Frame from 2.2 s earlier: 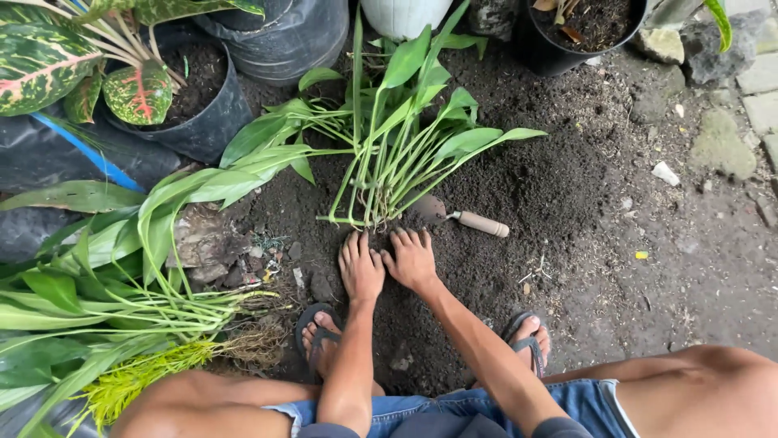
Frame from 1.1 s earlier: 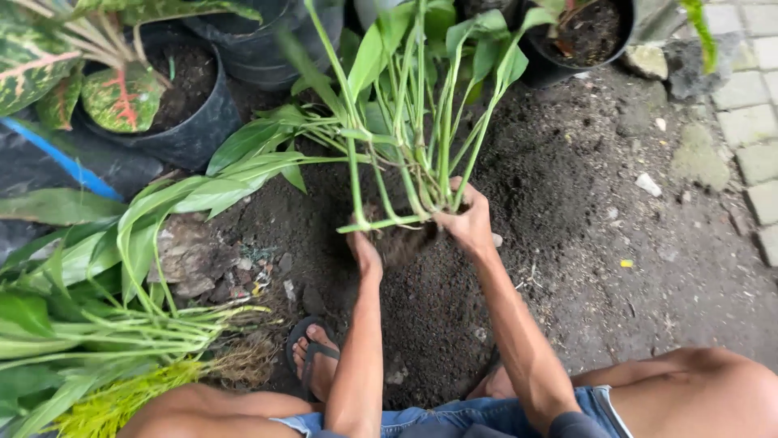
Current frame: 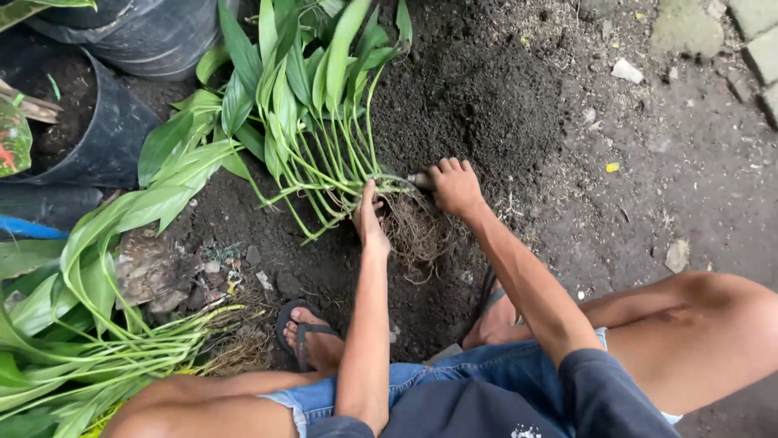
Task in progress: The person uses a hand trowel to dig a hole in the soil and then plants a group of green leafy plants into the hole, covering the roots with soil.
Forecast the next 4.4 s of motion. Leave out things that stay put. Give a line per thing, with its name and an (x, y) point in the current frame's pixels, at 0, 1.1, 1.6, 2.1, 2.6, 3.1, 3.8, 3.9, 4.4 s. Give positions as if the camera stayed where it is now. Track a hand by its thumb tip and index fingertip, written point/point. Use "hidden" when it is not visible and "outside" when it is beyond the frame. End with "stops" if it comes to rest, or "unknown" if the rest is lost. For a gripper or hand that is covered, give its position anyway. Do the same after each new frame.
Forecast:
metal hand trowel: (413, 181) (421, 206) (492, 183) (474, 185) (457, 187) (498, 193) (531, 164) (512, 211) (446, 187)
large leafy plant clump with root ball: (326, 146) (294, 112) (296, 105) (318, 98) (345, 113) (306, 94) (312, 112) (292, 123) (264, 130)
left hand: (375, 180)/(372, 192) (363, 127)/(333, 109) (375, 144)/(346, 114) (377, 172)/(368, 133) (438, 122)/(410, 129) (413, 91)/(389, 84) (390, 116)/(381, 114) (393, 108)/(373, 107) (358, 98)/(337, 80)
right hand: (439, 196)/(432, 176) (399, 261)/(402, 265) (448, 210)/(463, 214) (439, 239)/(442, 241) (450, 223)/(454, 228) (433, 227)/(438, 228) (474, 215)/(479, 215) (446, 239)/(446, 242) (431, 230)/(452, 217)

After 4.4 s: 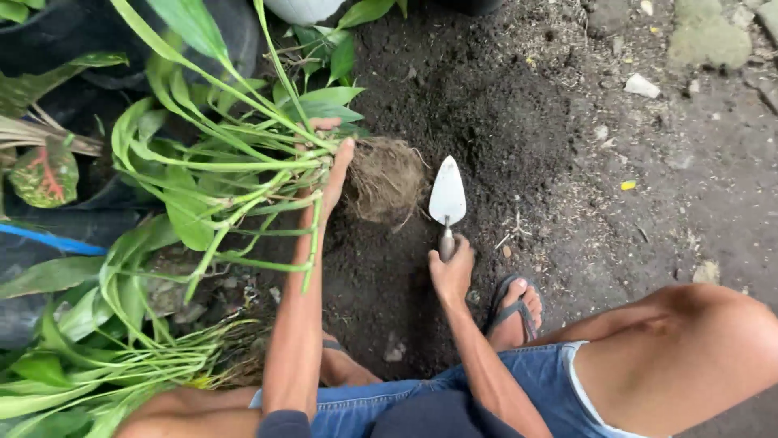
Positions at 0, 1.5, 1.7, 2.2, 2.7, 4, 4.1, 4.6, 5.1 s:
metal hand trowel: (447, 207) (359, 275) (359, 275) (359, 275) (359, 275) (446, 212) (478, 204) (400, 270) (361, 233)
large leafy plant clump with root ball: (267, 164) outside outside outside (137, 428) stops
left hand: (351, 132)/(331, 117) outside outside (182, 427)/(210, 429) (275, 387)/(292, 393) (435, 294)/(437, 260) (431, 282)/(432, 252) (356, 218)/(344, 199) (315, 212)/(330, 204)
right hand: (435, 249)/(457, 236) (157, 267)/(136, 259) (90, 380)/(55, 386) (252, 423)/(239, 369) (266, 378)/(254, 367) (454, 237)/(464, 244) (479, 234)/(486, 242) (382, 268)/(400, 273) (361, 265)/(376, 260)

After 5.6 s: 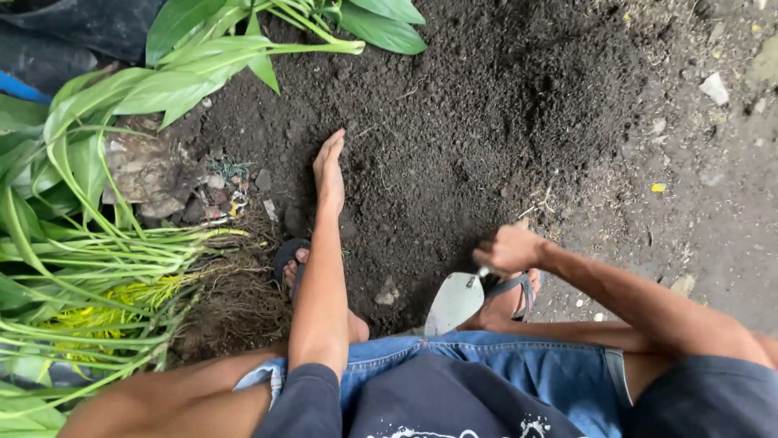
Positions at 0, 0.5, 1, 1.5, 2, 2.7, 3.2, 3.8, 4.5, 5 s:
metal hand trowel: (464, 292) (464, 200) (449, 194) (450, 170) (459, 133) (365, 154) (459, 159) (443, 152) (451, 185) (370, 157)
left hand: (340, 138)/(342, 128) (350, 149)/(347, 136) (335, 152)/(340, 144) (341, 156)/(341, 145) (329, 150)/(332, 142) (299, 144)/(301, 136) (335, 115)/(316, 85) (355, 149)/(345, 126) (365, 147)/(349, 121) (345, 178)/(328, 152)
right hand: (486, 263)/(488, 258) (500, 201)/(509, 194) (483, 196)/(490, 187) (481, 179)/(488, 174) (488, 162)/(502, 162) (377, 153)/(414, 169) (445, 165)/(426, 201) (423, 166)/(405, 191) (443, 199)/(432, 225) (371, 168)/(376, 201)

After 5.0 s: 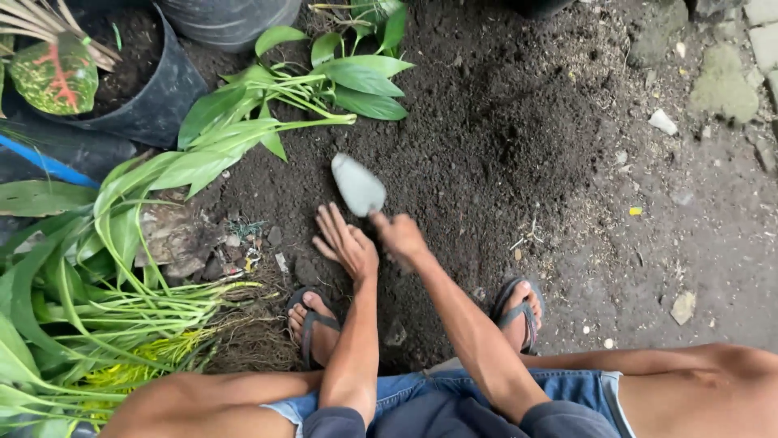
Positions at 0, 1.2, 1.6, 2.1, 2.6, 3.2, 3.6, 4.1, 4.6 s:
metal hand trowel: (366, 198) (430, 231) (364, 216) (345, 213) (383, 201) (374, 243) (401, 250) (404, 237) (406, 293)
left hand: (348, 226)/(331, 204) (347, 174)/(336, 154) (313, 195)/(304, 181) (291, 211)/(287, 195) (332, 201)/(314, 185) (340, 222)/(326, 203) (354, 239)/(338, 220) (358, 240)/(342, 220) (319, 212)/(324, 197)
right hand: (370, 215)/(377, 244) (429, 245)/(428, 274) (360, 222)/(367, 253) (343, 219)/(358, 250) (387, 214)/(384, 241) (375, 256)/(378, 288) (401, 263)/(400, 295) (406, 254)/(416, 275) (425, 309)/(437, 289)

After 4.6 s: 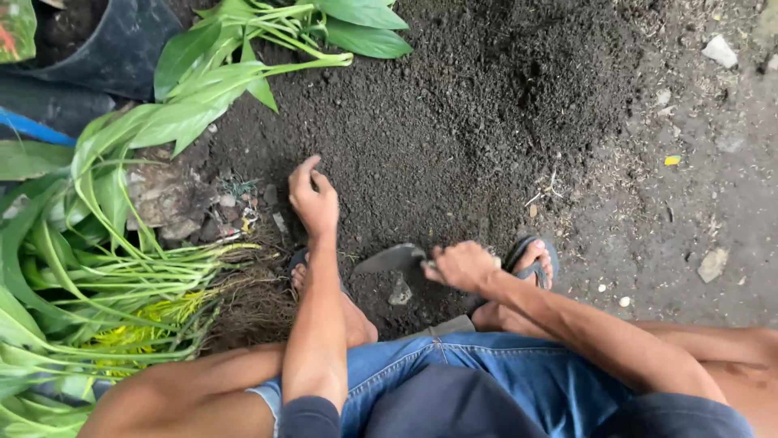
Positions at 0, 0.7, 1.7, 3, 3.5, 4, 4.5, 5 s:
metal hand trowel: (407, 258) (478, 163) (411, 170) (460, 136) (462, 127) (455, 133) stops
left hand: (312, 172)/(316, 156) (368, 183)/(364, 163) (344, 162)/(322, 143) (337, 145)/(318, 124) (360, 143)/(333, 122) (338, 119)/(318, 103) (316, 60)/(281, 47) (327, 39)/(312, 20)
right hand: (427, 274)/(440, 252) (487, 180)/(510, 182) (419, 181)/(415, 206) (458, 163)/(452, 191) (455, 161)/(446, 184) (370, 102)/(377, 87) (327, 38)/(346, 16) (314, 46)/(325, 22)

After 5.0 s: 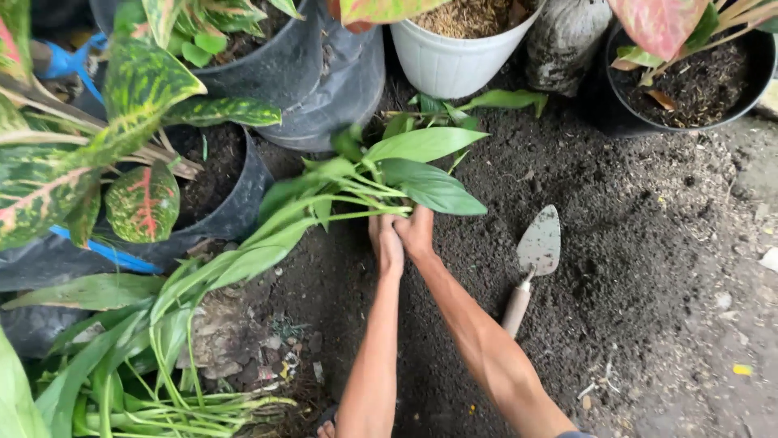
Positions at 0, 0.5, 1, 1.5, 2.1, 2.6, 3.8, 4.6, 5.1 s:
bunch of green leafy cuttings: (371, 185) (448, 226) (439, 229) (374, 253) (401, 256) (436, 258) (373, 214) (384, 240) (383, 247)
leafy stem cutting: hidden hidden hidden (523, 248) (608, 269) hidden hidden hidden hidden
leafy stem cutting: hidden hidden hidden hidden (501, 172) (501, 172) (501, 172) (549, 176) (454, 224)
small tangled leafy sprig: hidden (542, 191) (534, 235) stops
left hand: (398, 212)/(386, 192) (478, 276)/(468, 268) (492, 283)/(474, 258) (370, 299)/(397, 253) (406, 293)/(424, 270) (465, 324)/(454, 286) (450, 284)/(437, 257) (455, 273)/(443, 260) (445, 286)/(433, 258)
right hand: (384, 215)/(397, 196) (469, 284)/(492, 269) (495, 285)/(492, 273) (472, 253)/(486, 256) (670, 268)/(651, 272) (478, 331)/(472, 321) (419, 281)/(416, 302) (556, 222)/(543, 215) (444, 297)/(442, 295)

